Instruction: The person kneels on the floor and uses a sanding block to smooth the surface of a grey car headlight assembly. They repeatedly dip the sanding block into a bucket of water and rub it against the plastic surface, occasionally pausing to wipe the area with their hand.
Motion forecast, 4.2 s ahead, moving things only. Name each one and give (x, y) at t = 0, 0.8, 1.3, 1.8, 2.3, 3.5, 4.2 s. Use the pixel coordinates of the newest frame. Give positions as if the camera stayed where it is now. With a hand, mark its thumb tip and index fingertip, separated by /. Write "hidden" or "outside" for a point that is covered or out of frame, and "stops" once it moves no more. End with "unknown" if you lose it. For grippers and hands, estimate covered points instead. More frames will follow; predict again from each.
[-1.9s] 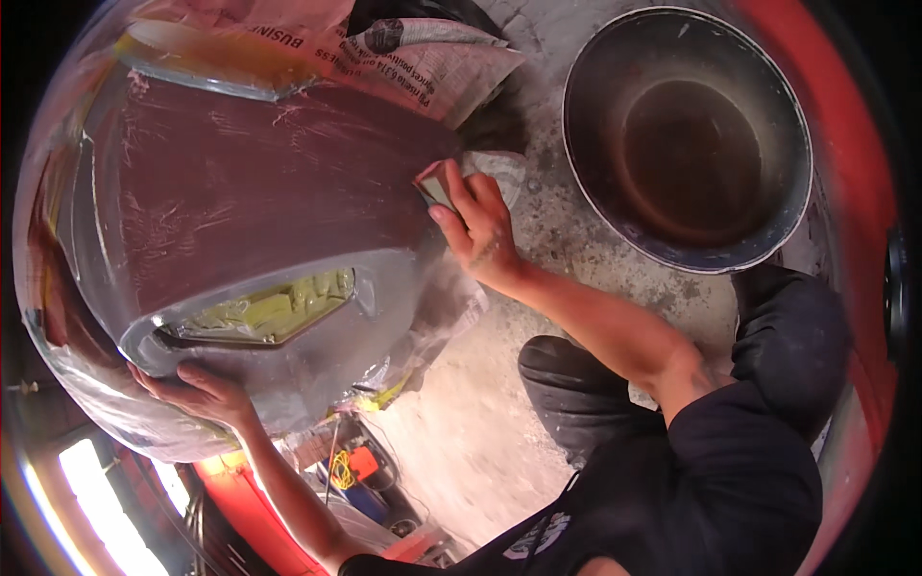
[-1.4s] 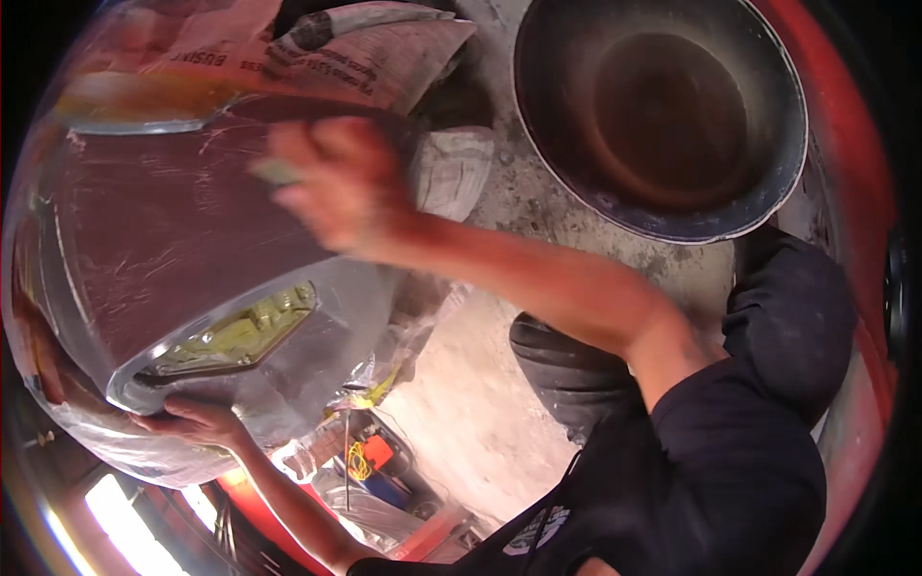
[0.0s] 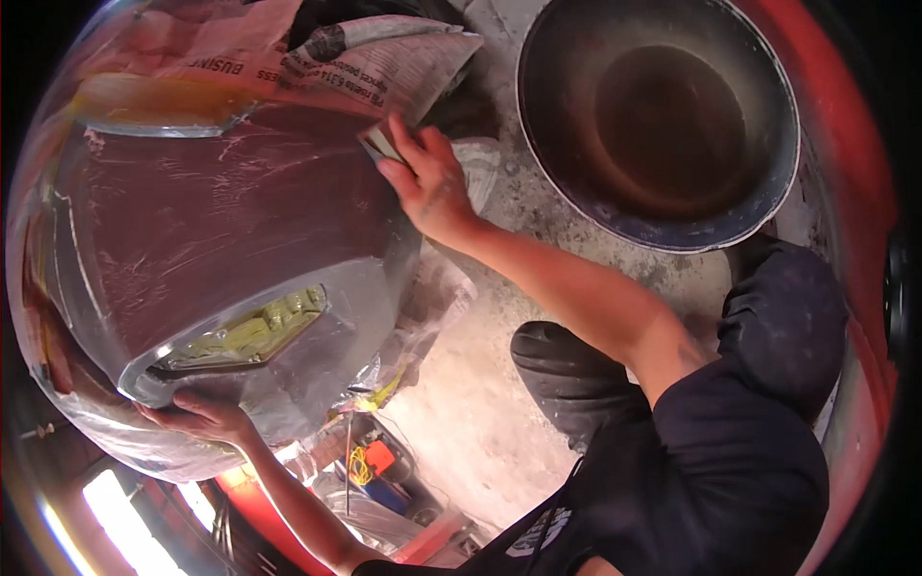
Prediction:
sanding block wrapped in sandpaper: (383, 144) (336, 130) (270, 117) (400, 122) (376, 149) (297, 157) (207, 159)
right hand: (389, 167)/(398, 120) (324, 147)/(314, 99) (301, 139)/(294, 89) (382, 141)/(391, 105) (394, 160)/(405, 142) (329, 184)/(302, 131) (255, 184)/(217, 138)

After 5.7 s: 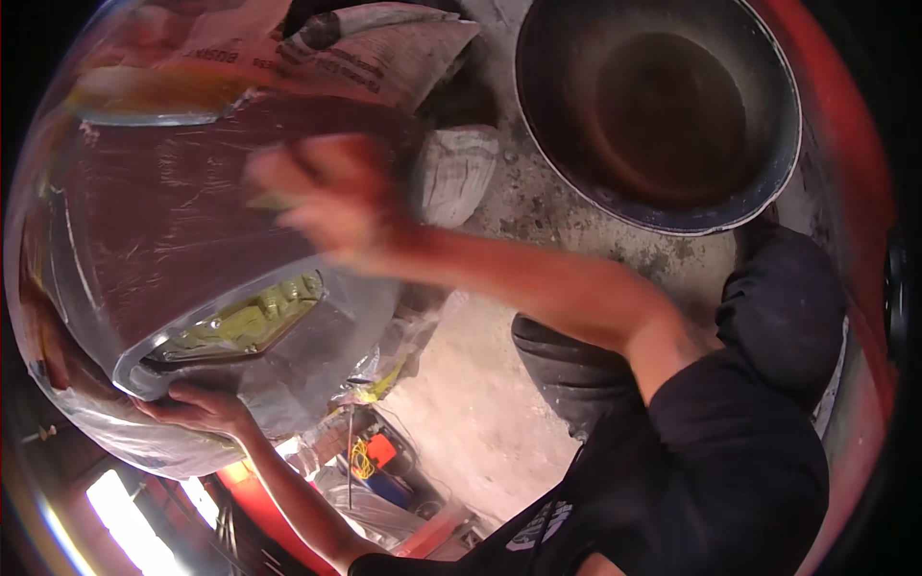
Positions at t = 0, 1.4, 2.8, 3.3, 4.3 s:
sanding block wrapped in sandpaper: (277, 183) (336, 223) (367, 190) (386, 107) (307, 219)
right hand: (284, 227)/(262, 193) (344, 246)/(304, 223) (378, 199)/(391, 144) (381, 155)/(398, 101) (328, 249)/(297, 206)

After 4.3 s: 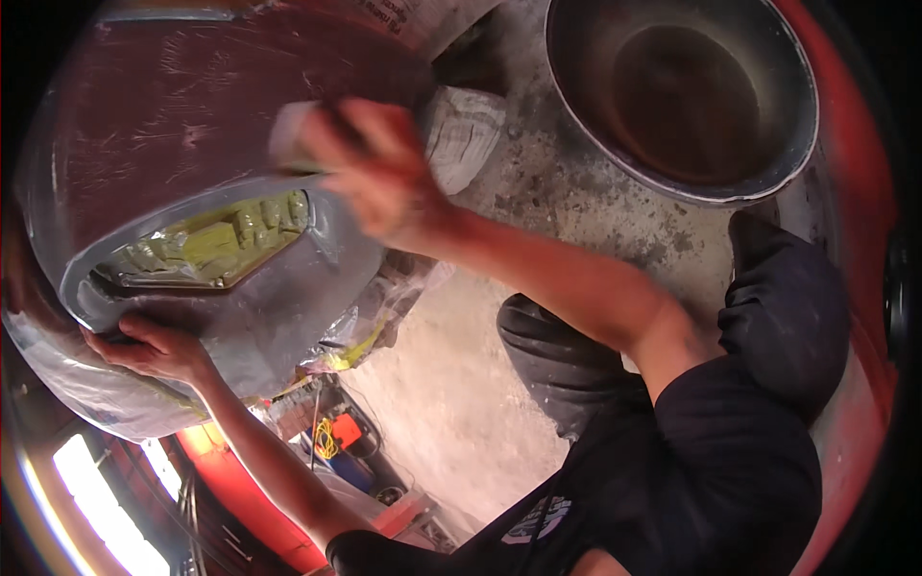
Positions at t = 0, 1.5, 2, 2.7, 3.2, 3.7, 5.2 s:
sanding block wrapped in sandpaper: (303, 140) (589, 47) hidden hidden hidden (621, 54) hidden
left hand: (117, 318)/(84, 331) (417, 169)/(399, 102) (582, 194)/(586, 174) (671, 114)/(663, 112) (394, 160)/(369, 90) (460, 273)/(448, 238) (415, 225)/(387, 165)
right hand: (318, 179)/(295, 119) outside unknown

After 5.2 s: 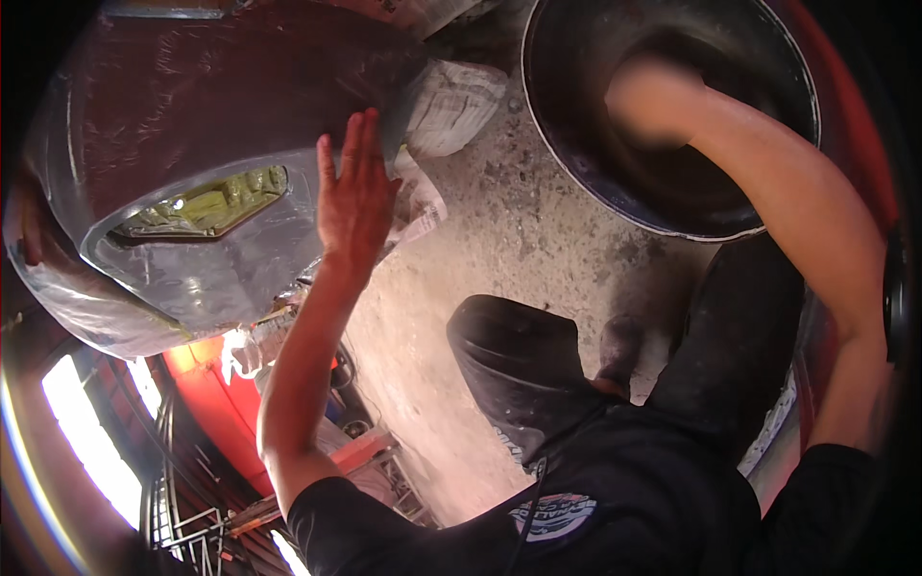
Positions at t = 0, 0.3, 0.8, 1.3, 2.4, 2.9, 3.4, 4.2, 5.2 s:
sanding block wrapped in sandpaper: hidden hidden hidden hidden (664, 58) (669, 59) (674, 60) hidden (371, 127)
left hand: (393, 186)/(373, 130) (374, 188)/(359, 127) (355, 189)/(349, 138) (376, 160)/(378, 110) (351, 161)/(357, 126) (350, 173)/(354, 137) (355, 184)/(357, 149) (277, 229)/(258, 215) (250, 262)/(229, 245)
right hand: (649, 120)/(638, 113) (656, 132)/(644, 125) (647, 146)/(637, 140) (677, 122)/(667, 113) (680, 86)/(689, 78) (677, 77)/(687, 66) (687, 73)/(688, 65) (484, 43)/outside (365, 137)/(389, 97)

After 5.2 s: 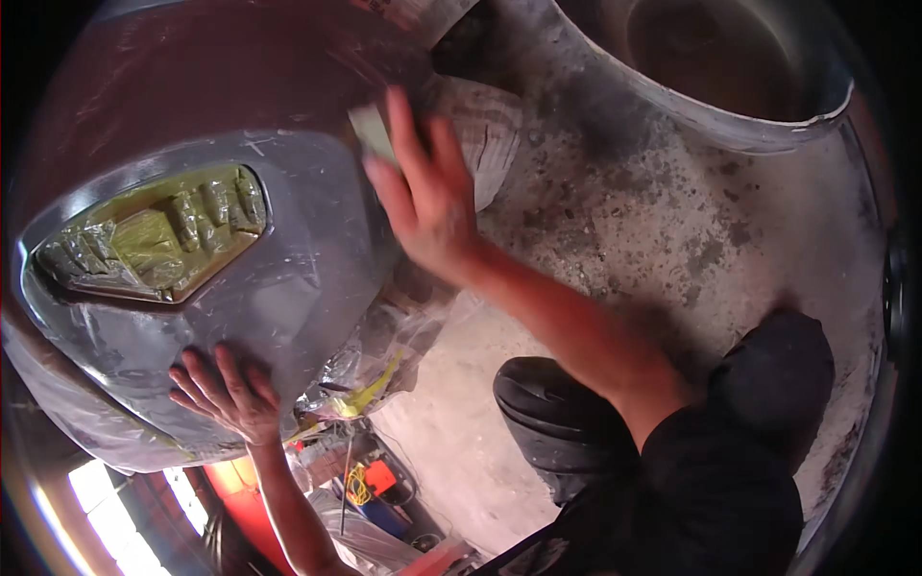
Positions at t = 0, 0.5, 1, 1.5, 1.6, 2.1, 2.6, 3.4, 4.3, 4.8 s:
sanding block wrapped in sandpaper: (377, 132) (434, 195) (443, 237) (392, 175) (339, 74) (394, 151) (332, 74) (391, 145) (325, 84) (363, 131)
left hand: (246, 364)/(213, 339) (333, 334)/(321, 303) (424, 262)/(408, 234) (198, 346)/(159, 330) (201, 346)/(162, 329) (200, 349)/(162, 333) (203, 349)/(165, 331) stops
right hand: (371, 156)/(394, 79) (429, 237)/(445, 158) (457, 275)/(451, 201) (377, 191)/(400, 119) (357, 127)/(378, 49) (370, 182)/(390, 111) (349, 141)/(364, 62) (376, 172)/(381, 107) (354, 142)/(333, 76) (366, 156)/(369, 85)

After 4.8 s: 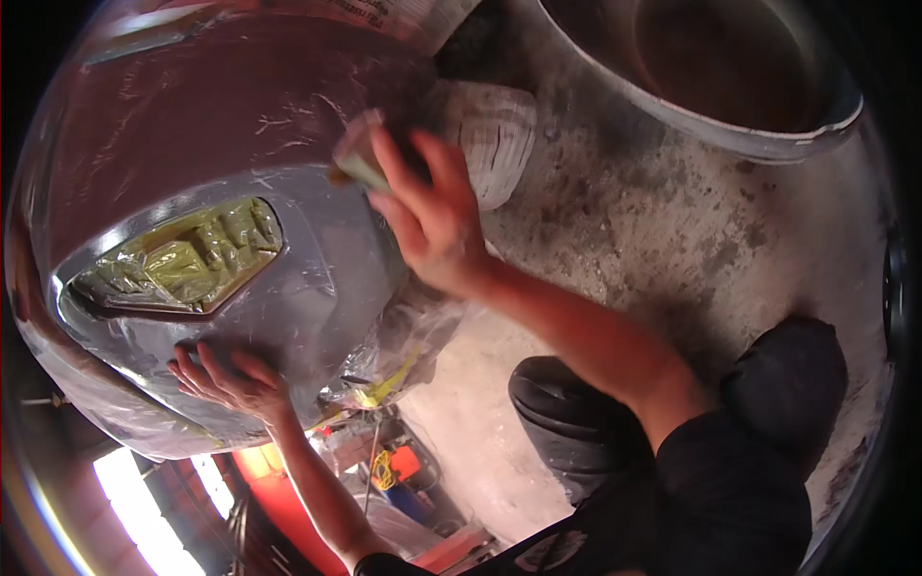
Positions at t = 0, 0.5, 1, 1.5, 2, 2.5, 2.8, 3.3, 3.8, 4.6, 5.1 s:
sanding block wrapped in sandpaper: (366, 154) (345, 118) (377, 169) (324, 84) (394, 146) (445, 165) (492, 70) (556, 41) (555, 30) (557, 19) (550, 9)
left hand: (235, 355)/(197, 339) (234, 352)/(197, 336) (234, 355)/(194, 341) (233, 353)/(196, 338) (233, 356)/(195, 341) (232, 251)/(174, 216) (424, 219)/(397, 159) (386, 220)/(358, 155) (372, 219)/(339, 158) (343, 218)/(309, 149) (329, 202)/(293, 139)
right hand: (372, 175)/(367, 112) (366, 175)/(357, 113) (378, 193)/(365, 140) (352, 139)/(333, 79) (390, 170)/(397, 106) (441, 185)/(449, 136) (480, 113)/(508, 32) (534, 38)/outside (537, 34)/outside (538, 33)/outside (540, 28)/outside

